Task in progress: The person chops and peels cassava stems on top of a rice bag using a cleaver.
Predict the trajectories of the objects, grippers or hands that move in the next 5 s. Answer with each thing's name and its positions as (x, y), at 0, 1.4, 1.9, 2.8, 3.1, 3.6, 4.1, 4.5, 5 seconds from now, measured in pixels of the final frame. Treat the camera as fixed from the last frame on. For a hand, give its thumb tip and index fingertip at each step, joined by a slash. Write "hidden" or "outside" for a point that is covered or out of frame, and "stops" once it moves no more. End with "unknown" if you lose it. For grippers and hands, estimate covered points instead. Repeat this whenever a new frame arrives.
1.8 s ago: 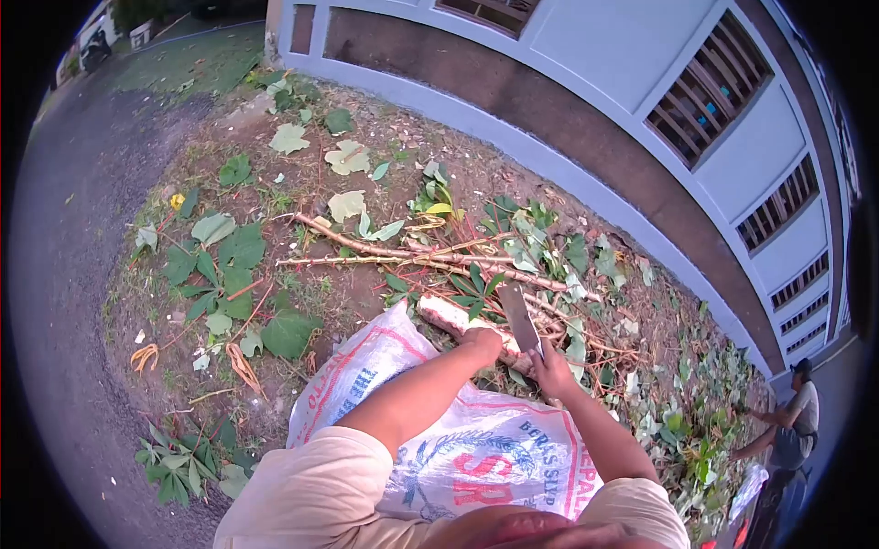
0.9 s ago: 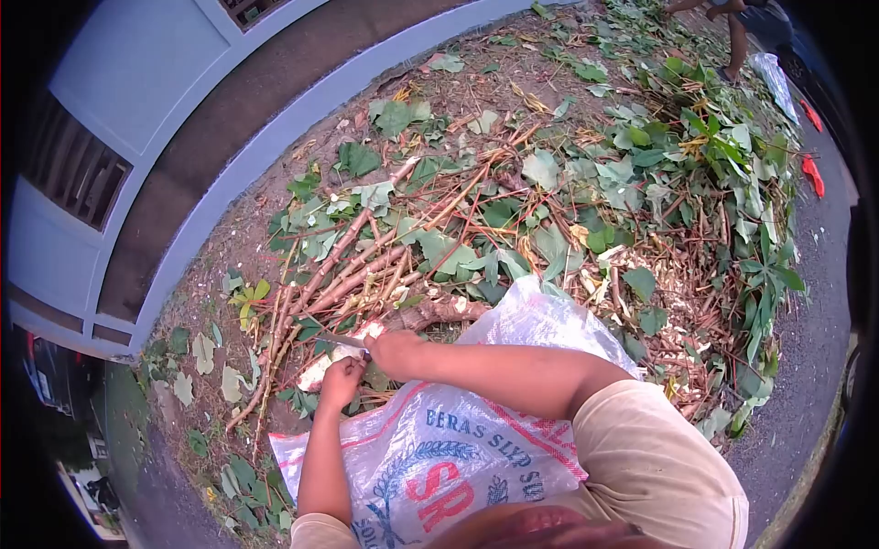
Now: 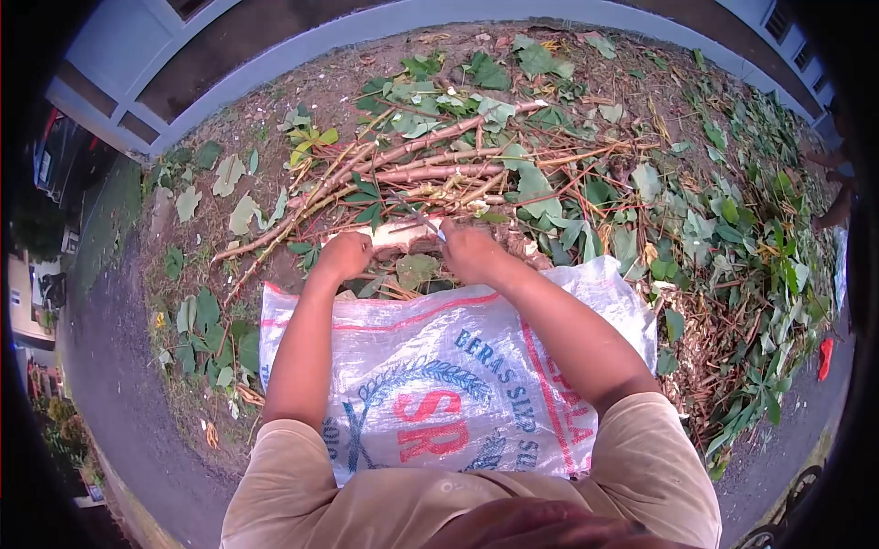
steel cleaver: (429, 226) (417, 219) (412, 223) (396, 254) (397, 254) (405, 223) (408, 217) (395, 221) (367, 182)
thin greenish cassava stem: (350, 148) (350, 148) (350, 148) (328, 170) (317, 151) (254, 119) (320, 139) (222, 111) (352, 115)
left hand: (374, 251)/(368, 253) (406, 248)/(398, 244) (376, 240)/(367, 235) (303, 216)/(291, 215) (284, 190)/(276, 195) (225, 175)/(224, 185) (258, 175)/(253, 186) (206, 194)/(215, 200) (238, 171)/(243, 189)
right hand: (444, 252)/(448, 239) (432, 247)/(440, 241) (435, 246)/(441, 234) (437, 277)/(435, 262) (435, 278)/(436, 263) (433, 251)/(439, 239) (436, 232)/(440, 224) (425, 246)/(425, 232) (418, 239)/(418, 204)

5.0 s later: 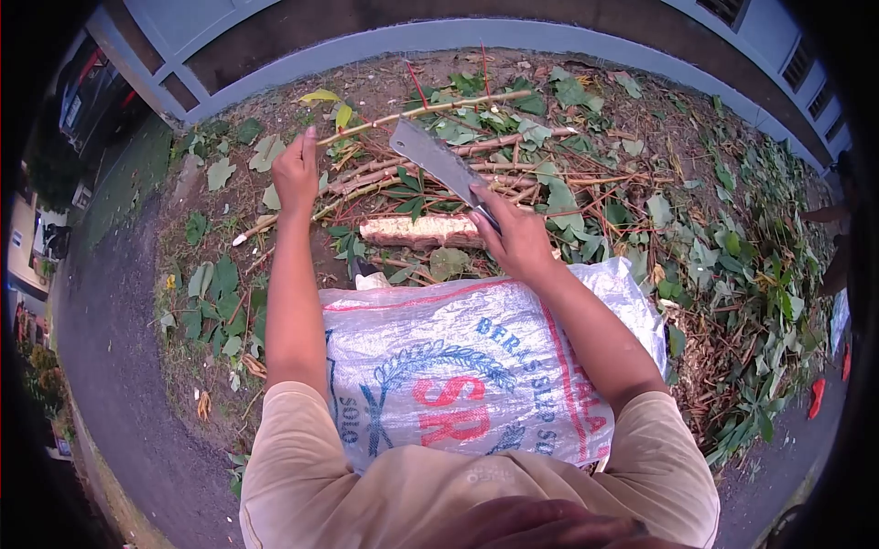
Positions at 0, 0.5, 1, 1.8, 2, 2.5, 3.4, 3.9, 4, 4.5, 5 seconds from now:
steel cleaver: (439, 162) (474, 150) (510, 137) (524, 145) (502, 134) (467, 193) (475, 167) (458, 192) (458, 193) (466, 170) (446, 190)
thin greenish cassava stem: (405, 114) (446, 151) (439, 146) (414, 148) (381, 158) (369, 176) (335, 181) (347, 175) (345, 177) (335, 161) (338, 154)
left hand: (314, 132)/(310, 152) (394, 141)/(377, 155) (384, 137)/(369, 152) (353, 137)/(340, 165) (329, 142)/(309, 170) (352, 124)/(316, 112) (273, 116)/(286, 110) (315, 115)/(345, 108) (317, 116)/(350, 116) (310, 123)/(319, 112) (315, 125)/(332, 122)
right hand: (477, 217)/(479, 189) (494, 201)/(495, 178) (522, 186)/(524, 163) (532, 180)/(537, 167) (518, 177)/(519, 164) (488, 211)/(481, 211) (491, 203)/(482, 200) (475, 222)/(470, 222) (474, 224)/(470, 220) (482, 217)/(480, 194) (464, 232)/(462, 205)

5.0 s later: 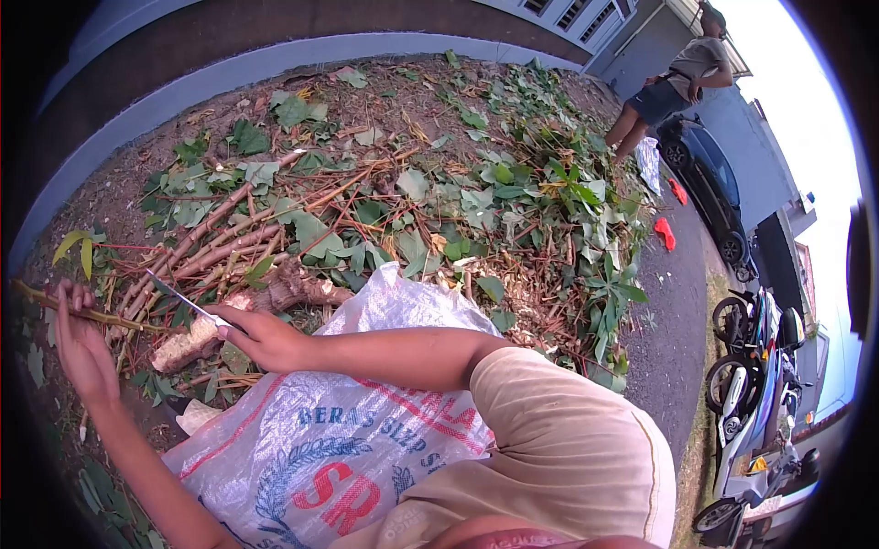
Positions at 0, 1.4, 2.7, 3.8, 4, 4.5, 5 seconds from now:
steel cleaver: (185, 299) (179, 322) (151, 305) (180, 296) (188, 291) (202, 279) (198, 250)
thin greenish cassava stem: (89, 313) (141, 328) (108, 324) (82, 286) (87, 290) (97, 281) (137, 218)
left hand: (58, 298)/(68, 286) (68, 284)/(80, 266) (80, 298)/(82, 298) (97, 290)/(76, 262) (102, 290)/(91, 267) (127, 292)/(110, 270) (152, 288)/(158, 287)
right hand: (222, 333)/(208, 304) (219, 346)/(207, 329) (209, 347)/(188, 319) (221, 324)/(203, 302) (224, 316)/(210, 296) (231, 303)/(219, 286) (231, 292)/(224, 257)

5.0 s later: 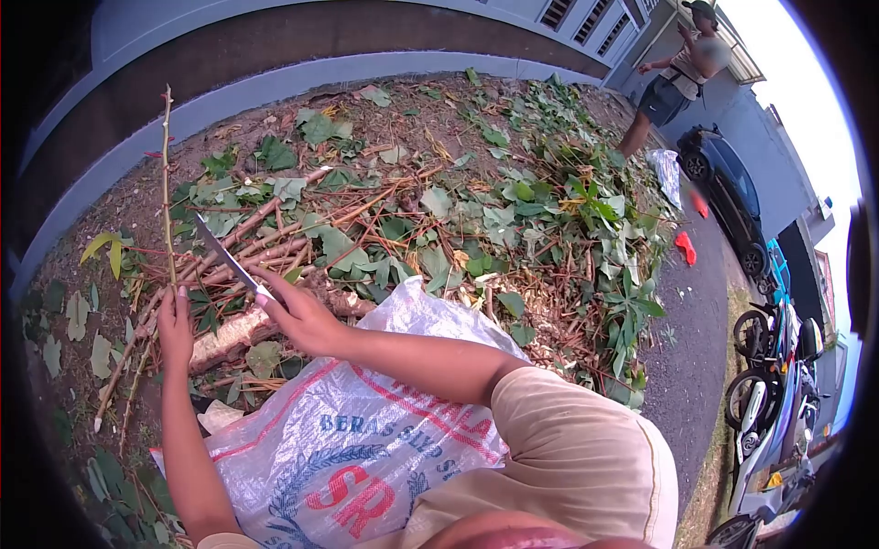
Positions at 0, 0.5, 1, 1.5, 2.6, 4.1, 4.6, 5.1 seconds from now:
steel cleaver: (231, 259) (210, 278) (225, 249) (244, 222) (217, 269) (217, 269) (205, 309) (205, 304)
thin greenish cassava stem: (169, 226) (226, 232) (212, 268) (211, 276) (196, 286) (198, 281) (193, 288) (207, 280)
left hand: (182, 292)/(188, 292) (201, 301)/(196, 301) (200, 302)/(192, 304) (197, 307)/(202, 318) (183, 304)/(179, 300) (194, 297)/(189, 300) (199, 307)/(205, 307) (205, 311)/(212, 314)
right hand: (262, 300)/(256, 267) (263, 311)/(248, 284) (270, 288)/(257, 265) (277, 273)/(264, 252) (265, 298)/(252, 277) (263, 299)/(250, 281) (253, 333)/(234, 315) (254, 330)/(234, 312)

